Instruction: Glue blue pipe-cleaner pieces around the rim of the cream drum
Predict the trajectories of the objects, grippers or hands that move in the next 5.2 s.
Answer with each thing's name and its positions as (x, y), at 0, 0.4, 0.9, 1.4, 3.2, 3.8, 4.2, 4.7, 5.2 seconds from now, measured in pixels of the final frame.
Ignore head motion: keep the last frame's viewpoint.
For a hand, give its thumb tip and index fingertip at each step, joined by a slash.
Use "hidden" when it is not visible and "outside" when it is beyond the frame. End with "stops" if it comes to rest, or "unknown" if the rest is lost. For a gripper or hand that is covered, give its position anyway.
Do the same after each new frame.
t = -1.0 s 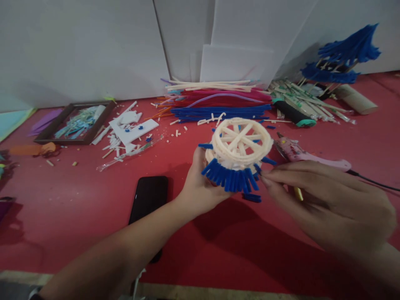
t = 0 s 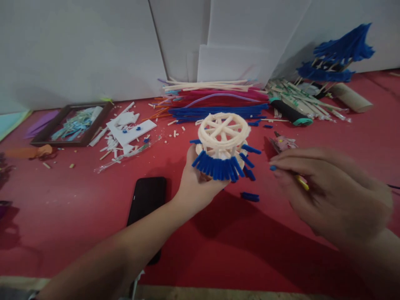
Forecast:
cream pipe-cleaner drum with blue fringe: (223, 144) (235, 151) (237, 152) (241, 155) (221, 151) (214, 146) stops
pink hot glue gun: (291, 146) (291, 146) (291, 146) (291, 146) (298, 159) (298, 165) (299, 172) (301, 187) (301, 187)
short blue pipe-cleaner piece: (246, 160) (256, 171) (258, 172) (265, 182) (249, 171) (241, 159) hidden hidden hidden
short blue pipe-cleaner piece: (273, 168) (264, 162) (263, 164) (269, 169) (256, 160) (245, 149) hidden hidden hidden
left hand: (241, 176)/(212, 149) (243, 184)/(219, 153) (244, 186)/(220, 153) (250, 200)/(234, 153) (232, 186)/(203, 141) (237, 178)/(201, 143) (232, 175)/(197, 146) stops
right hand: (276, 168)/(271, 167) (273, 168)/(271, 171) (274, 174)/(266, 171) (280, 177)/(273, 175) (304, 157)/(303, 151) unknown

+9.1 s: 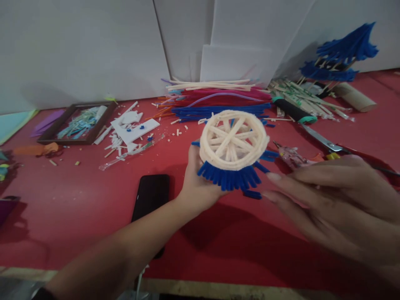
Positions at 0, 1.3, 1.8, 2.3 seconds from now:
cream pipe-cleaner drum with blue fringe: (233, 149) (241, 153) (242, 154) (216, 138)
short blue pipe-cleaner piece: (255, 177) (258, 187) (259, 188) (235, 161)
left hand: (252, 193)/(215, 145) (261, 198)/(221, 146) (259, 200)/(222, 147) (238, 170)/(208, 130)
right hand: (271, 188)/(265, 180) (271, 192)/(259, 192) (273, 189)/(261, 188) (311, 155)/(306, 149)

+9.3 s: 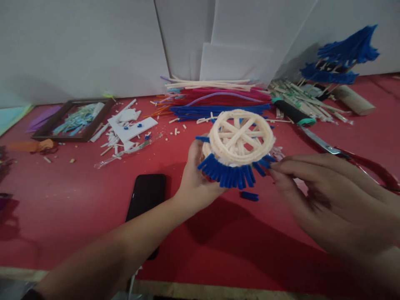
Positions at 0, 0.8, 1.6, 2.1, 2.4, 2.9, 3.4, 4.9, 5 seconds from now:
cream pipe-cleaner drum with blue fringe: (238, 147) (240, 149) (248, 155) (248, 155) (246, 154) (205, 133) (202, 131) (229, 150) (227, 148)
short blue pipe-cleaner piece: (265, 164) (271, 169) (275, 184) (277, 180) (277, 181) (227, 142) (225, 140) hidden hidden
left hand: (254, 190)/(220, 140) (247, 189)/(222, 145) (246, 203)/(232, 135) (247, 201)/(229, 134) (245, 203)/(234, 140) (227, 160)/(200, 132) (225, 155)/(201, 133) (246, 188)/(212, 143) (239, 184)/(213, 142)
right hand: (278, 171)/(274, 169) (279, 178)/(280, 171) (292, 191)/(287, 194) (301, 204)/(284, 199) (292, 192)/(292, 199) (260, 158)/(256, 156) (244, 163)/(249, 165) (269, 178)/(252, 166) (271, 179)/(276, 149)

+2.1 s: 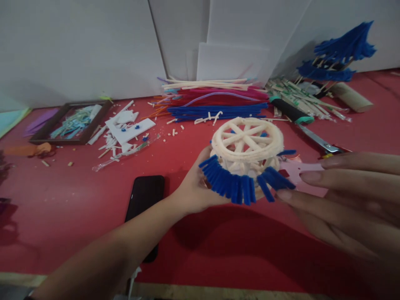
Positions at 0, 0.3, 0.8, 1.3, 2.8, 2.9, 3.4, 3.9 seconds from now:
cream pipe-cleaner drum with blue fringe: (245, 156) (244, 155) (202, 134) (199, 132) (226, 151) (224, 149) (232, 153) (235, 154)
short blue pipe-cleaner piece: (274, 181) (274, 181) (225, 142) (222, 141) hidden hidden hidden hidden
short blue pipe-cleaner piece: hidden hidden hidden hidden (253, 168) (254, 168) (261, 175) (262, 177)
left hand: (245, 202)/(226, 135) (243, 204)/(231, 141) (224, 161)/(197, 133) (222, 157)/(198, 134) (244, 189)/(209, 144) (237, 185)/(210, 143) (239, 196)/(221, 142) (240, 198)/(222, 142)
right hand: (298, 205)/(281, 200) (289, 193)/(290, 200) (258, 158)/(254, 155) (243, 163)/(248, 164) (267, 179)/(249, 168) (269, 180)/(271, 151) (271, 181)/(269, 178) (275, 182)/(286, 176)

